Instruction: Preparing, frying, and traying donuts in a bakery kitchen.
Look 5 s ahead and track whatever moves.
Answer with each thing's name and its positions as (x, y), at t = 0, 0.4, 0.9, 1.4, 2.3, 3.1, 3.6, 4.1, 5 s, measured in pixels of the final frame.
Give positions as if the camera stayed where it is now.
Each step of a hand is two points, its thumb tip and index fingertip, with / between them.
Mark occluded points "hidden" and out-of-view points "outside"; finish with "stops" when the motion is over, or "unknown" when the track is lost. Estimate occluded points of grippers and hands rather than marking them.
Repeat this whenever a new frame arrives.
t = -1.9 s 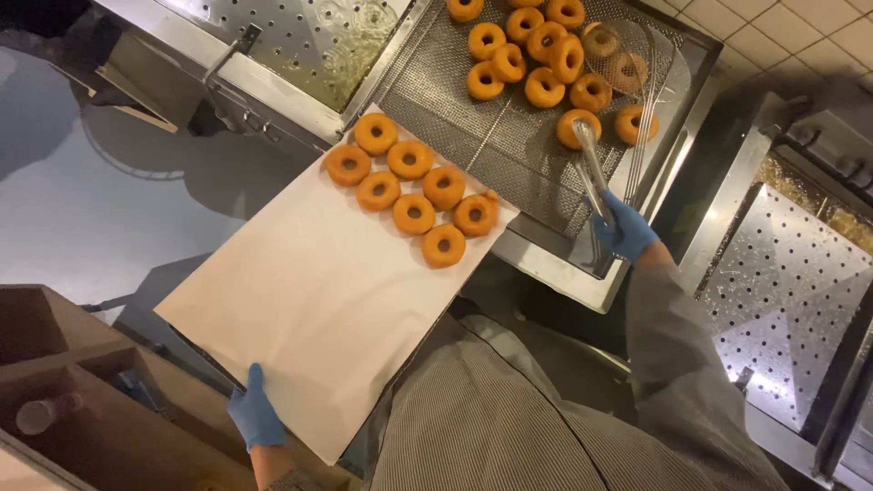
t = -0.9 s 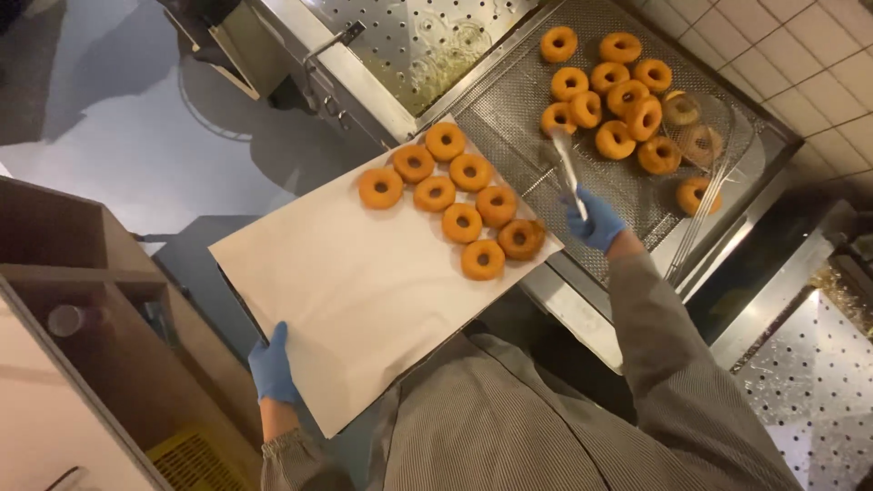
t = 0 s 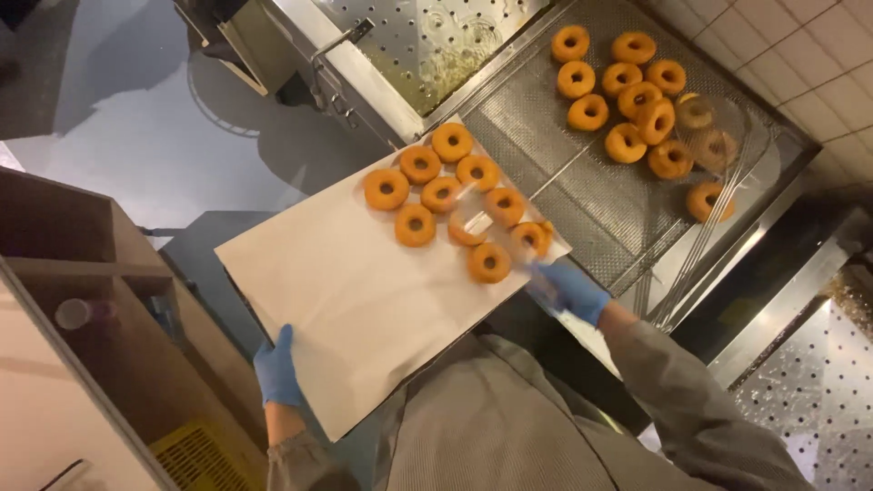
metal tongs: (507, 251) (596, 141) (489, 282) (639, 192) (588, 241) (526, 170) (454, 218) (564, 85) (433, 278)
ring donut: (588, 113) (589, 100) (440, 256) (445, 262) (445, 256) (443, 262) (446, 257) (435, 263) (446, 249)
ring donut: (626, 143) (626, 143) (626, 143) (635, 144) (468, 296) (463, 304) (467, 297) (455, 309) (467, 289)
ring donut: (576, 79) (576, 79) (576, 79) (576, 79) (576, 79) (492, 120) (347, 213) (342, 213) (345, 206)
ring donut: (570, 44) (570, 44) (570, 44) (570, 44) (570, 44) (570, 44) (570, 44) (564, 41) (380, 239)
left hand: (286, 330)/(289, 333) (283, 336)/(288, 340) (284, 334)/(292, 339) (280, 335)/(285, 340) (285, 340)/(293, 353) (293, 336)/(288, 342) (298, 329)/(296, 336) (277, 344)/(282, 352) (293, 328)/(290, 340)
right hand: (535, 262)/(523, 275) (599, 158)/(585, 165) (532, 308)/(526, 321) (652, 209)/(631, 217) (630, 265)/(620, 280) (540, 189)/(548, 200) (484, 223)/(485, 241) (568, 91)/(559, 104) (481, 290)/(481, 291)

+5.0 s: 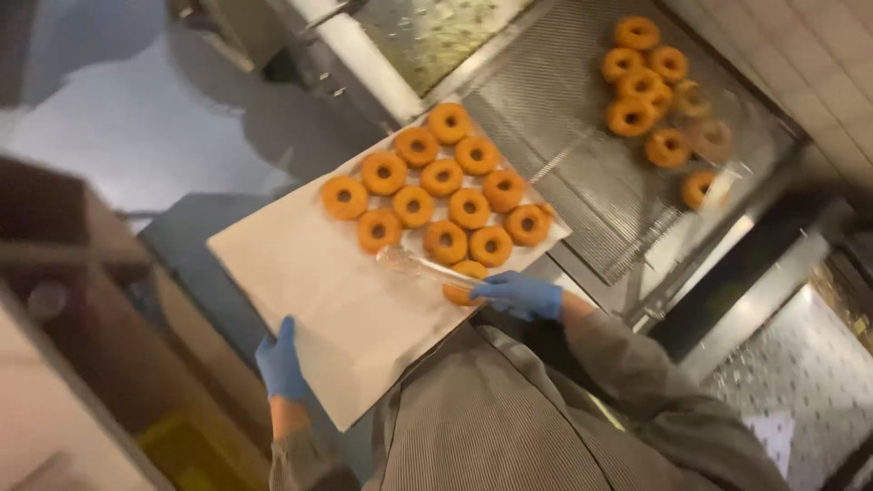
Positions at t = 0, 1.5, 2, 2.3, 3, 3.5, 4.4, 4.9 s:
paper-lined tray: (387, 262) (392, 270) (417, 272) (453, 276) (419, 261) (395, 279) (411, 269) (406, 269)
metal tongs: (431, 270) (638, 232) (672, 220) (656, 239) (558, 341) (704, 239) (392, 277) (651, 134)
ring donut: (383, 173) (393, 184) (388, 197) (416, 207) (425, 176) (404, 196) (405, 181) (398, 182)
ring donut: (412, 206) (422, 216) (421, 227) (447, 237) (454, 210) (430, 229) (434, 212) (427, 215)
ring donut: (445, 241) (454, 252) (455, 261) (481, 271) (485, 247) (462, 263) (467, 247) (459, 249)
ring donut: (465, 282) (476, 293) (480, 302) (505, 312) (505, 289) (484, 303) (482, 295) (481, 291)
ring donut: (344, 198) (360, 211) (345, 236) (367, 251) (399, 208) (381, 229) (368, 210) (373, 205)
ring donut: (379, 232) (391, 243) (382, 262) (404, 279) (425, 241) (406, 258) (400, 240) (400, 239)
ring donut: (630, 117) (426, 284) (413, 301) (440, 304) (459, 283) (457, 306) (431, 273) (444, 274)
ring donut: (667, 149) (667, 149) (669, 171) (621, 184) (472, 323) (453, 339) (451, 321) (450, 321)
ring donut: (704, 190) (704, 190) (704, 190) (704, 190) (704, 190) (752, 218) (328, 232) (325, 236)
ring donut: (640, 87) (640, 87) (640, 87) (640, 87) (640, 87) (640, 87) (640, 87) (664, 86)
left hand: (289, 318)/(286, 330) (295, 334)/(303, 347) (307, 347)/(311, 354) (334, 339)/(336, 350) (329, 325)/(327, 333) (307, 347)/(310, 350) (312, 325)/(311, 336) (305, 332)/(311, 345)
right hand: (480, 283)/(478, 283) (640, 257)/(619, 259) (661, 261)/(661, 238) (656, 257)/(648, 276) (619, 369)/(611, 369) (700, 248)/(676, 251) (429, 277)/(434, 299) (652, 149)/(632, 160)

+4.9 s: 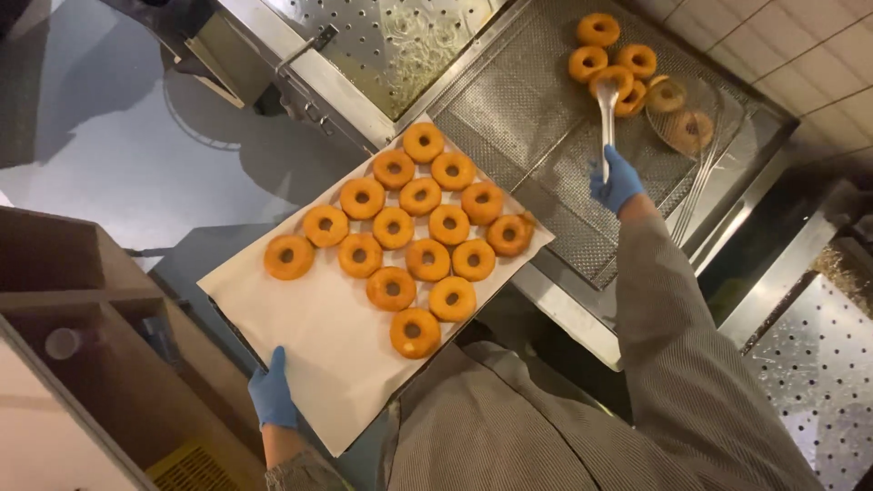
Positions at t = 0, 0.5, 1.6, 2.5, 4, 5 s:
paper-lined tray: (375, 282) (396, 277) (380, 272) (376, 268) (402, 265) (365, 270)
metal tongs: (607, 131) (484, 236) (626, 137) (486, 233) (499, 354) (736, 184)
wire skimmer: (697, 150) (697, 150) (697, 150) (697, 150) (697, 150) (728, 104)
ring donut: (362, 198) (375, 200) (362, 192) (367, 182) (390, 183) (369, 184)
ring donut: (393, 228) (406, 230) (394, 223) (399, 212) (422, 213) (399, 216)
ring donut: (427, 259) (442, 263) (429, 256) (434, 245) (460, 245) (433, 248)
ring donut: (452, 299) (466, 302) (455, 296) (459, 284) (488, 284) (457, 288)
ring donut: (325, 225) (338, 226) (324, 219) (329, 209) (353, 210) (331, 209)
ring donut: (360, 255) (374, 255) (361, 250) (366, 239) (390, 240) (365, 241)
ring donut: (391, 289) (404, 290) (392, 286) (399, 273) (427, 272) (395, 273)
ring donut: (415, 333) (427, 336) (415, 331) (419, 319) (448, 319) (420, 317)
ring donut: (288, 256) (301, 258) (287, 251) (288, 240) (314, 242) (296, 238)
ring donut: (611, 83) (442, 186) (325, 280) (327, 270) (353, 273) (330, 268)
ring donut: (628, 98) (628, 98) (618, 84) (360, 310) (386, 310) (355, 309)
ring donut: (588, 64) (588, 64) (588, 64) (588, 64) (415, 353) (380, 353)
left hand: (275, 353)/(284, 365) (294, 348)/(292, 357) (284, 344)/(283, 352) (286, 336)/(287, 346) (312, 344)/(314, 352) (282, 332)/(283, 351)
right hand: (610, 146)/(592, 158) (529, 260)/(526, 275) (631, 154)/(619, 169) (536, 258)/(553, 256) (566, 361)/(559, 356) (697, 261)/(710, 244)

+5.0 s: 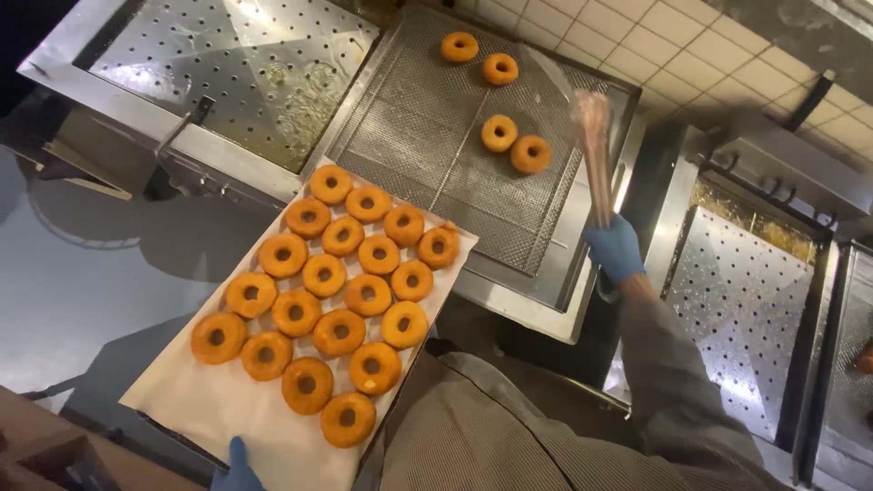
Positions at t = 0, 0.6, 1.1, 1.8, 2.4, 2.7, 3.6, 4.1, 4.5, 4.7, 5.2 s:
paper-lined tray: (306, 341) (308, 336) (308, 319) (319, 334) (370, 319) (372, 318) (365, 320) (370, 310) (361, 316) (362, 310) (362, 305)
metal tongs: (596, 161) (519, 143) (637, 152) (523, 181) (332, 373) (317, 364) (477, 185) (393, 333) (407, 235) (457, 131) (444, 141)
wire skimmer: (562, 102) (484, 109) (556, 105) (513, 115) stops
ring donut: (282, 255) (279, 260) (278, 241) (282, 255) (320, 255) (320, 250) (313, 250) (320, 249) (313, 245) stops
ring donut: (323, 276) (320, 275) (318, 258) (325, 270) (361, 270) (362, 265) (355, 265) (361, 264) (357, 260) stops
ring donut: (368, 295) (365, 290) (363, 274) (370, 284) (402, 282) (406, 280) (400, 279) (406, 277) (401, 275) stops
ring donut: (404, 325) (403, 316) (401, 299) (408, 311) (433, 302) (448, 297) (437, 302) (444, 303) (439, 298) stops
ring donut: (250, 293) (251, 300) (249, 280) (255, 296) (292, 292) (293, 289) (288, 291) (295, 289) (287, 284) stops
ring donut: (296, 312) (297, 314) (295, 295) (301, 309) (340, 304) (339, 298) (334, 302) (341, 296) (336, 296) stops
ring donut: (338, 333) (340, 329) (338, 311) (346, 324) (375, 324) (376, 322) (379, 316) (385, 312) (379, 310) stops
ring donut: (375, 368) (377, 361) (375, 342) (384, 353) (421, 352) (424, 349) (417, 343) (424, 341) (418, 338) stops
ring donut: (218, 337) (223, 344) (221, 324) (227, 340) (263, 329) (267, 331) (263, 336) (269, 330) (262, 327) stops
ring donut: (266, 355) (271, 357) (270, 337) (276, 352) (316, 345) (317, 342) (312, 345) (316, 343) (313, 338) stops
ring donut: (307, 385) (313, 383) (311, 363) (320, 376) (358, 370) (361, 366) (357, 366) (364, 365) (356, 360) stops
ring donut: (348, 419) (356, 412) (352, 392) (362, 406) (400, 397) (405, 391) (400, 392) (405, 389) (401, 385) stops
ring donut: (501, 68) (464, 88) (482, 149) stops
ring donut: (460, 48) (422, 87) (427, 132) (427, 132) (427, 132) (427, 132) (427, 132) (427, 132) (427, 132) (427, 132) (408, 127)
pale ring donut: (499, 132) (499, 132) (499, 132) (499, 132) (499, 132) (499, 132) (451, 174) (333, 399) (287, 426) stops
ring donut: (531, 154) (531, 154) (531, 154) (491, 168) (267, 448) (235, 411) (235, 403) (237, 405) (231, 401) stops
left hand: (234, 441)/(241, 461) (246, 442)/(255, 464) (245, 423)/(259, 431) (254, 441)/(264, 448) (296, 433)/(296, 436) (302, 431)/(303, 437) (299, 427)/(303, 434) (313, 432)/(303, 431) (306, 429)/(290, 427) (298, 431)/(283, 428) (291, 444)/(303, 431)
right hand: (591, 234)/(596, 215) (561, 180)/(565, 180) (605, 196)/(606, 198) (541, 213)/(557, 199) (381, 370)/(368, 329) (379, 360)/(360, 334) (494, 207)/(509, 194) (445, 326)/(421, 294) (431, 250)/(434, 223) (467, 160)/(486, 146) (472, 170)/(478, 153)

